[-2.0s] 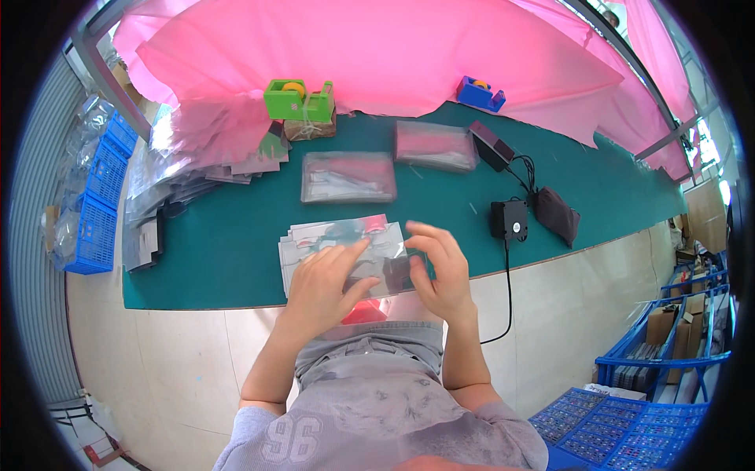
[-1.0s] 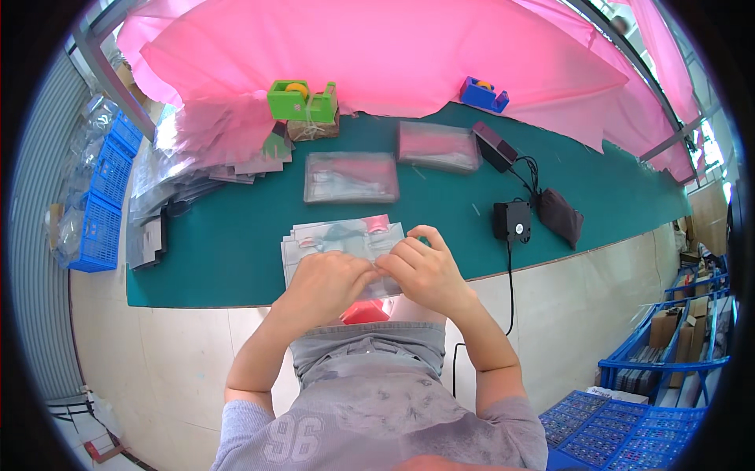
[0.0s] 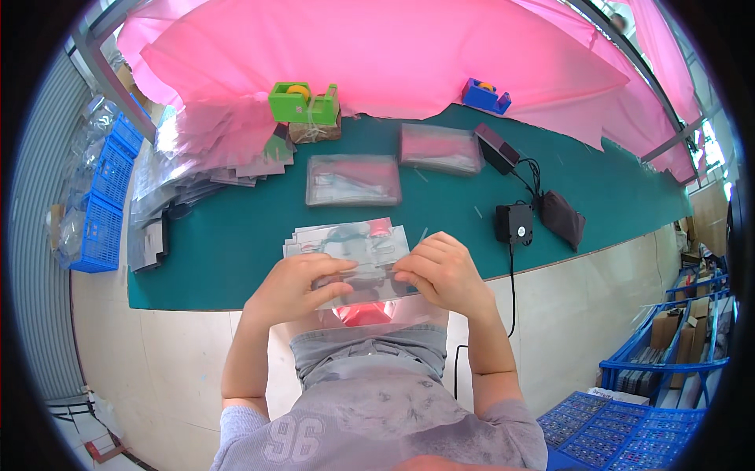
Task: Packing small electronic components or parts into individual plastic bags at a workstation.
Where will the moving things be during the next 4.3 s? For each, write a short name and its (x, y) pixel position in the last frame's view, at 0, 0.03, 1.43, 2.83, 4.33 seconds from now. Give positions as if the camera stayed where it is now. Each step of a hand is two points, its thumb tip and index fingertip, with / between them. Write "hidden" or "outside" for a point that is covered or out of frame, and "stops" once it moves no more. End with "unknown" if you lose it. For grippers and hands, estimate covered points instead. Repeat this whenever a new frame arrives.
clear plastic bag: (373, 298) (373, 297) (355, 183) (353, 174) (355, 176)
clear plastic bag: hidden hidden (351, 264) (351, 264) (367, 282)
left hand: (347, 290)/(347, 284) (345, 286)/(345, 281) (322, 211)/(323, 200) (331, 207)/(334, 186) (371, 284)/(373, 237)
right hand: (396, 277)/(401, 270) (396, 275)/(402, 269) (382, 207)/(382, 197) (351, 209)/(344, 192) (394, 277)/(392, 242)

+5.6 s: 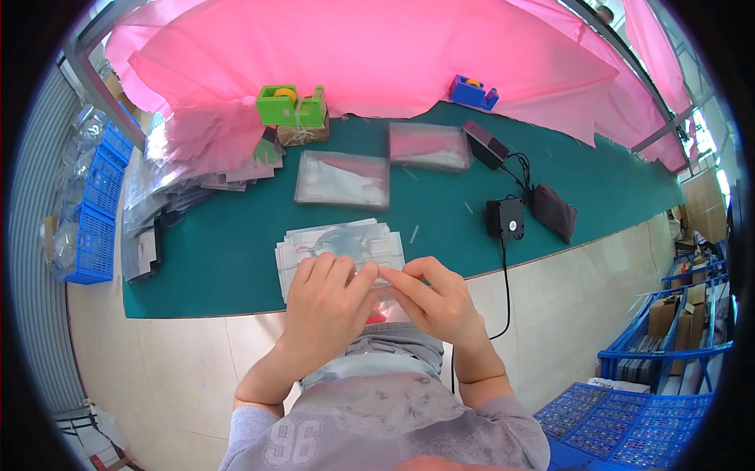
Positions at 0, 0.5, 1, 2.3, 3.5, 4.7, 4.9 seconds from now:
clear plastic bag: (368, 300) (372, 303) (374, 297) (361, 287) (369, 294) (381, 290) (388, 284)
left hand: (373, 290)/(373, 266) (377, 287)/(370, 279) (370, 295)/(365, 281) (377, 286)/(382, 236) (377, 286)/(379, 269) (363, 296)/(367, 284) (364, 301)/(368, 287)
right hand: (395, 290)/(385, 269) (398, 280)/(387, 271) (404, 279)/(399, 271) (389, 281)/(388, 246) (396, 270)/(395, 263) (427, 254)/(425, 249) (439, 247)/(437, 241)

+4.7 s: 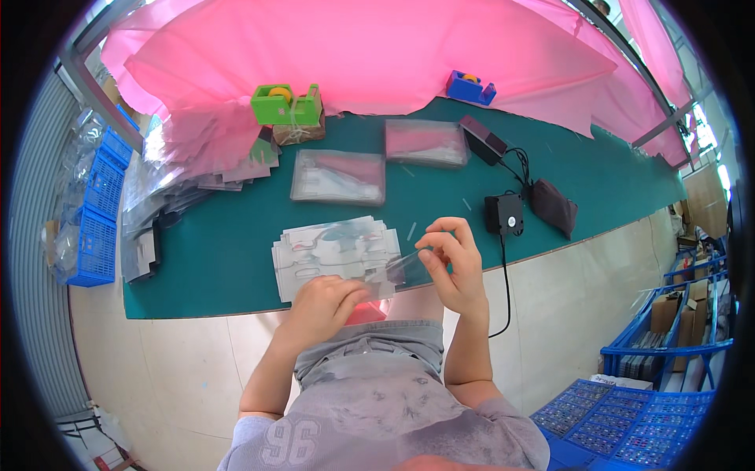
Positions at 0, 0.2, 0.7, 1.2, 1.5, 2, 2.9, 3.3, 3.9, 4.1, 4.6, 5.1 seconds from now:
clear plastic bag: (379, 288) (386, 282) (386, 283) (369, 289) (361, 282) (363, 291) (364, 293) (359, 291) (356, 286) (359, 290) (363, 294) (364, 286)
left hand: (360, 294)/(364, 282) (361, 299)/(365, 285) (353, 299)/(360, 275) (342, 288)/(347, 270) (371, 292)/(372, 271) (384, 286)/(381, 242) (358, 289)/(354, 280) (345, 283)/(347, 247) (373, 281)/(371, 231) (376, 286)/(377, 238) (378, 284)/(384, 255) (368, 286)/(367, 236)
right hand: (424, 251)/(422, 246) (436, 244)/(434, 238) (439, 247)/(437, 241) (429, 261)/(427, 252) (370, 285)/(361, 247) (386, 271)/(384, 255) (388, 263)/(390, 260) (401, 257)/(397, 261) (382, 268)/(377, 237) (385, 270)/(378, 251) (382, 272)/(377, 263) (392, 267)/(385, 247)

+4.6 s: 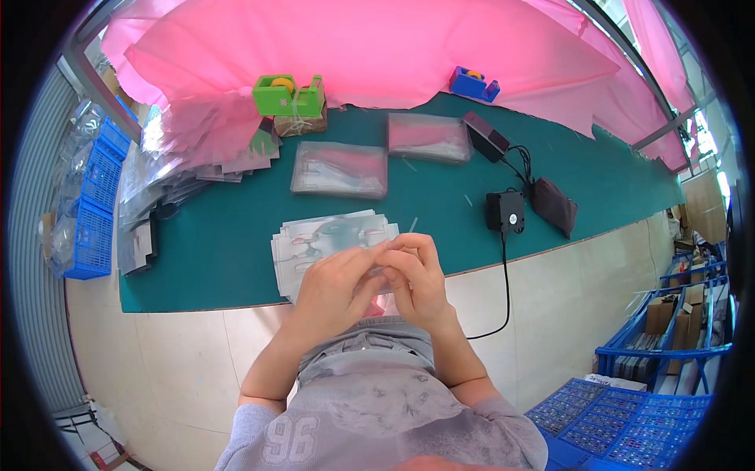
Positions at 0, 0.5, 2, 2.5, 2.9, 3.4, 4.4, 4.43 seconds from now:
clear plastic bag: (363, 288) (365, 281) (366, 296) (367, 290) (367, 289) (358, 256) (340, 169) (339, 170)
left hand: (379, 279)/(386, 249) (369, 281)/(369, 230) (348, 285)/(344, 281) (330, 278)/(335, 273) (330, 263)/(342, 267) (318, 226)/(332, 218) (316, 201)/(313, 187) (316, 202)/(312, 186)
right hand: (384, 267)/(379, 257) (394, 262)/(388, 241) (395, 267)/(398, 262) (409, 259)/(412, 256) (410, 257)/(405, 250) (403, 230)/(401, 219) (366, 179)/(365, 172) (365, 181)/(365, 174)

